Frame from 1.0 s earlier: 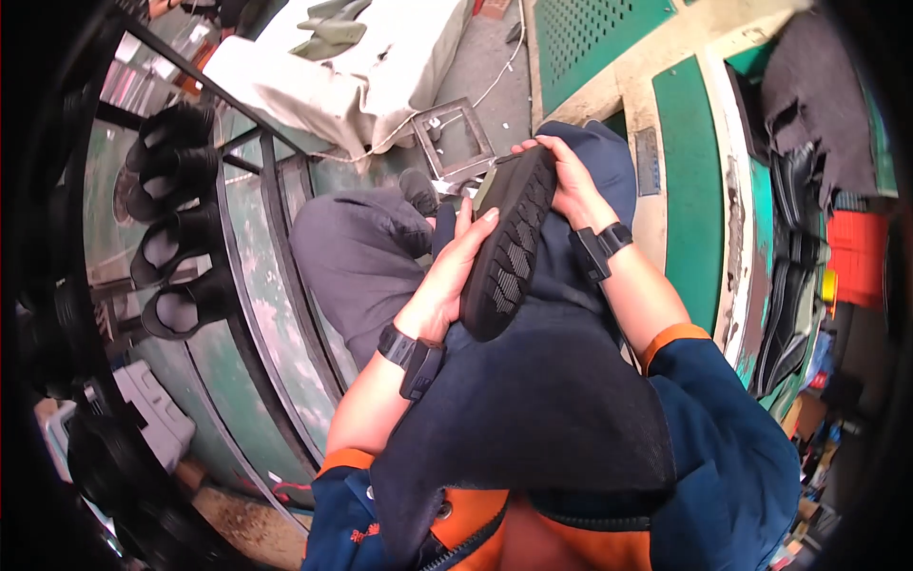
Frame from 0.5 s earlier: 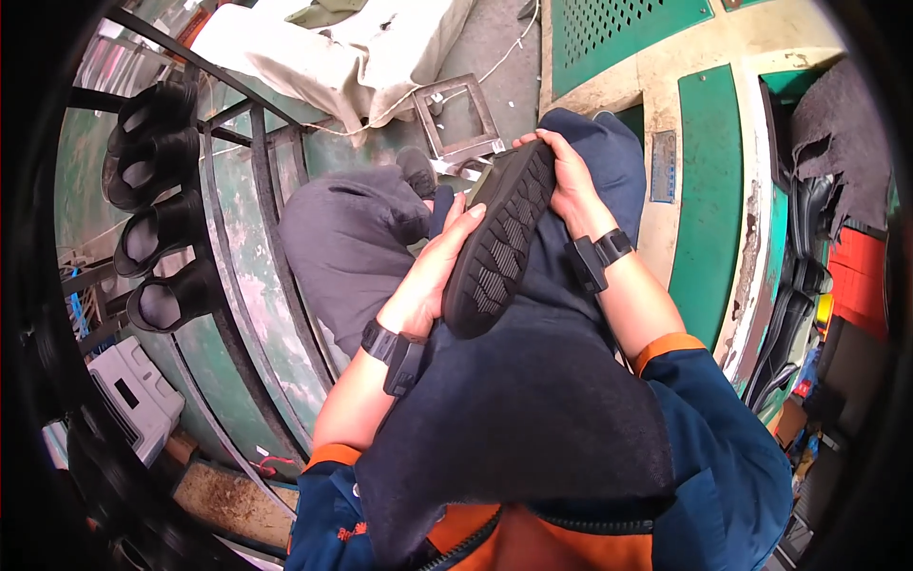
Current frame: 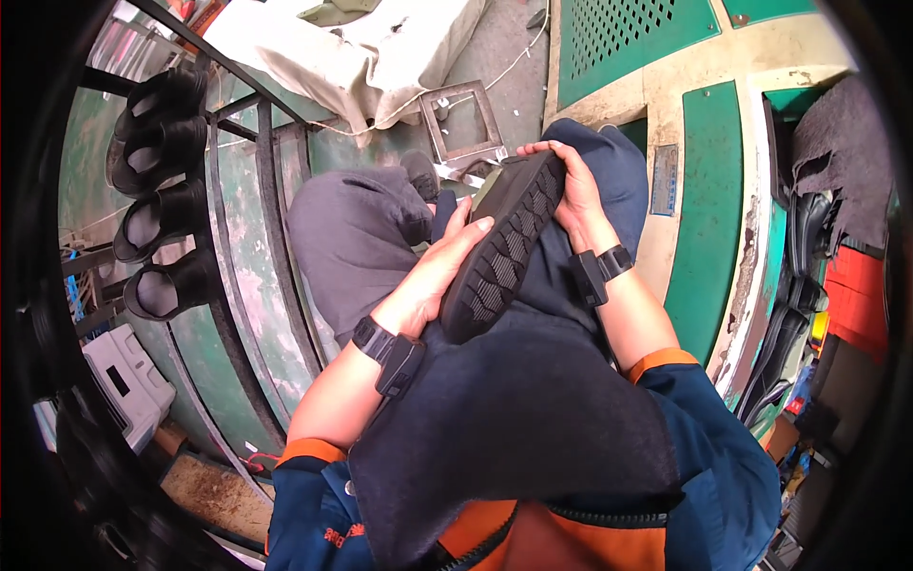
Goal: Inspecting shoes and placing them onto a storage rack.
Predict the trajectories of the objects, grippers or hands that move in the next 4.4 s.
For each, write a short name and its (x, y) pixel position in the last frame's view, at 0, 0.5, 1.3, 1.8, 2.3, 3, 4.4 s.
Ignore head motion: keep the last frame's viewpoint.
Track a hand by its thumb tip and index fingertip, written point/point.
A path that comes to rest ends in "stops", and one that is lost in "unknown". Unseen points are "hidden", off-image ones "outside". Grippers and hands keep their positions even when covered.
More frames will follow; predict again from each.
black leather shoe: (502, 243) (481, 247) (472, 267) (484, 214) (474, 230) (491, 232) (349, 274)
green shoe last: (486, 188) hidden hidden hidden hidden hidden outside
left hand: (487, 219)/(470, 207) (461, 123)/(455, 108) (500, 156)/(518, 161) (437, 190)/(492, 208) (442, 237)/(485, 237) (458, 314)/(494, 268) (348, 381)/(261, 295)
right hand: (555, 142)/(532, 146) (508, 133)/(485, 141) (491, 172)/(479, 174) (540, 88)/(503, 98) (501, 95)/(471, 107) (517, 126)/(498, 123) (364, 158)/(323, 203)

